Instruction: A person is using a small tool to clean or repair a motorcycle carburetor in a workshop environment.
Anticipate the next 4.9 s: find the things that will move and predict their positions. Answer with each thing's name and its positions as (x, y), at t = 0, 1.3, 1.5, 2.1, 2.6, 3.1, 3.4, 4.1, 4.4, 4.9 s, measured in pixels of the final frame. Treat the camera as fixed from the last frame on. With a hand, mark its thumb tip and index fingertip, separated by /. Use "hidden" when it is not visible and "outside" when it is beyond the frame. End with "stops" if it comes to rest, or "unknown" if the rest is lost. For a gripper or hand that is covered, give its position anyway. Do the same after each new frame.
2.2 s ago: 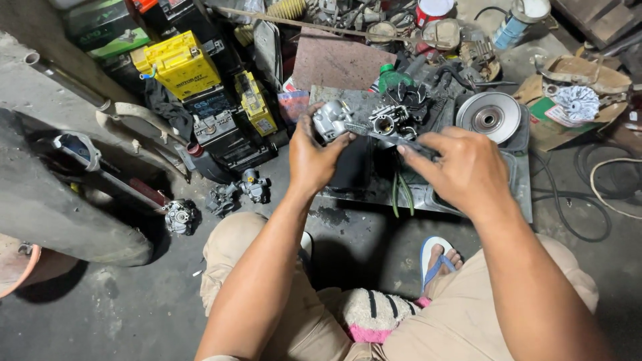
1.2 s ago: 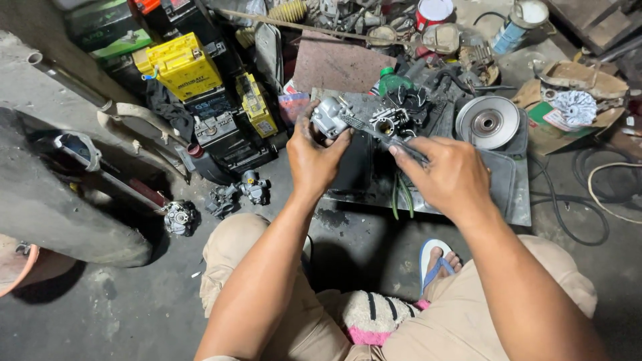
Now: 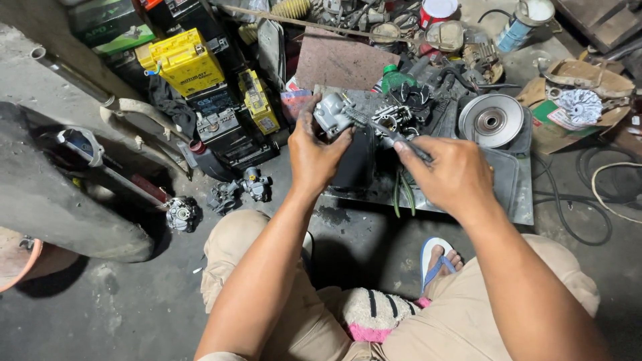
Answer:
small gray cleaning brush: (387, 134) (393, 135) (389, 132) (381, 133) (391, 130) (386, 135) (385, 131) (385, 133) (395, 120) (374, 142)
left hand: (353, 131)/(318, 94) (347, 121)/(328, 101) (339, 118)/(333, 107) (330, 113)/(329, 103) (311, 109)/(321, 107) (307, 103)/(328, 109) (313, 105)/(335, 109) (314, 110)/(348, 114) (314, 107)/(353, 111) (309, 105)/(346, 109)
right hand: (403, 149)/(408, 152) (402, 140)/(403, 148) (400, 141)/(401, 150) (392, 148)/(397, 152) (401, 142)/(406, 148) (395, 148)/(403, 149) (394, 143)/(399, 147) (395, 146)/(403, 150) (406, 136)/(413, 140) (388, 153)/(395, 155)

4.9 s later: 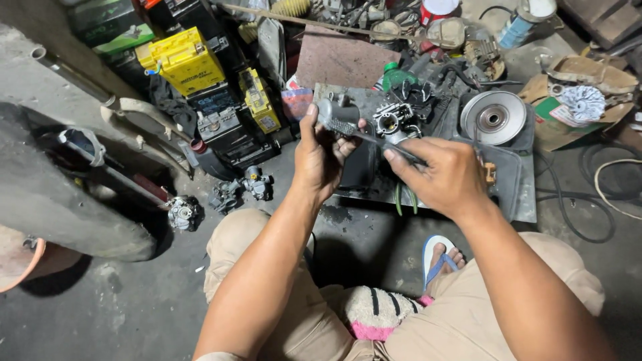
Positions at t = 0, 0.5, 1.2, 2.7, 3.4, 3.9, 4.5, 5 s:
metal carburetor float bowl: (338, 114) (333, 109) (333, 121) (364, 121) (367, 125) (362, 113) stops
small gray cleaning brush: (377, 141) (398, 138) (386, 155) (404, 145) (405, 148) (402, 146) stops
left hand: (311, 104)/(348, 108) (305, 104)/(335, 112) (320, 108)/(332, 114) (354, 112)/(350, 114) (353, 122)/(355, 99) (342, 106)/(345, 99) (341, 109)/(341, 99) (343, 114)/(342, 104)
right hand: (391, 152)/(398, 154) (403, 144)/(411, 143) (397, 169)/(398, 163) (409, 160)/(412, 158) (415, 164)/(413, 163) (407, 164)/(411, 160) (410, 165)/(413, 161) (412, 166)/(414, 161)

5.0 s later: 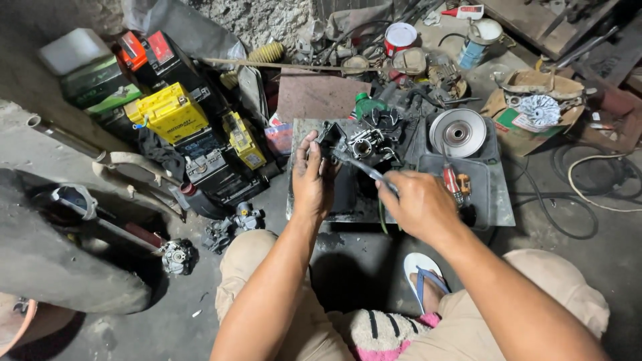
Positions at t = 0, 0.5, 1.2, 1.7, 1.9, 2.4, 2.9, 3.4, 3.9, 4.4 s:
metal carburetor float bowl: (331, 140) (337, 144) (338, 145) (340, 152) (339, 153) (340, 141) (340, 139) (341, 142) (350, 144) (347, 148)
small gray cleaning brush: (368, 170) (376, 162) (371, 164) (378, 156) (380, 162) (376, 166) (376, 167) (385, 157) stops
left hand: (315, 146)/(315, 137) (317, 145)/(320, 137) (321, 148)/(320, 139) (328, 145)/(324, 140) (329, 145)/(322, 141) (329, 146)/(326, 137) (325, 146)/(323, 131) (321, 142)/(328, 135) (338, 145)/(335, 135) (323, 144)/(338, 147)
right hand: (381, 186)/(384, 181) (386, 181)/(389, 173) (389, 180)/(381, 171) (404, 172)/(395, 163) (397, 179)/(392, 169) (389, 178)/(386, 174) (390, 182)/(388, 177) (397, 169)/(396, 161) (396, 176)/(399, 168) (395, 175)/(396, 165)

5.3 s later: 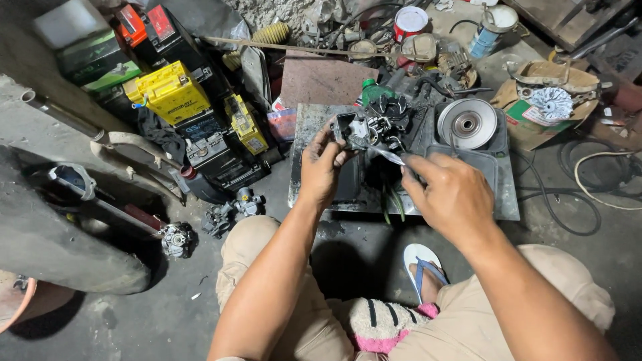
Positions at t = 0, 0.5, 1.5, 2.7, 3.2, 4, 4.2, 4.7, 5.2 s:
metal carburetor float bowl: (350, 131) (352, 138) (341, 144) (348, 151) (350, 145) (351, 126) (350, 123) (352, 129) (349, 132)
left hand: (342, 144)/(337, 121) (343, 132)/(346, 119) (326, 125)/(333, 121) (339, 130)/(343, 129) (344, 129)/(347, 126) (340, 132)/(337, 117) (338, 132)/(335, 115) (337, 132)/(337, 121) (331, 127)/(337, 118)
right hand: (405, 171)/(409, 167) (400, 173)/(403, 166) (408, 167)/(413, 158) (402, 173)/(405, 165) (400, 177)/(404, 168) (394, 171)/(390, 168) (392, 173)/(387, 167) (393, 172)/(395, 166) (397, 166)/(401, 157)

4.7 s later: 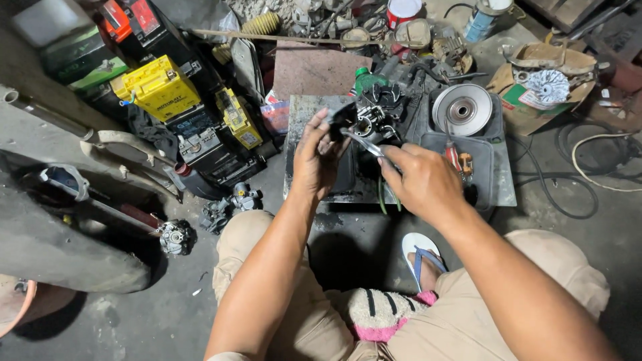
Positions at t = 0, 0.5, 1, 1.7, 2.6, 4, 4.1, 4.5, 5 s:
metal carburetor float bowl: (341, 120) (338, 124) (343, 124) (336, 128) (332, 127) (326, 126) (324, 125) (326, 123) (333, 132)
small gray cleaning brush: (372, 148) (378, 138) (377, 147) (372, 142) (372, 147) (359, 156) (360, 156) (367, 146) (368, 135)
left hand: (325, 124)/(326, 113) (319, 119)/(325, 110) (328, 123)/(333, 111) (316, 123)/(327, 118) (311, 120)/(326, 105) (315, 123)/(314, 110) (309, 121)/(311, 110) (313, 122)/(311, 116) (327, 122)/(324, 121)
right hand: (383, 163)/(385, 157) (387, 157)/(391, 147) (388, 165)/(392, 156) (386, 164)/(389, 156) (384, 168)/(388, 160) (374, 169)/(373, 164) (371, 172)/(370, 167) (376, 161)/(381, 164) (387, 143)/(388, 142)

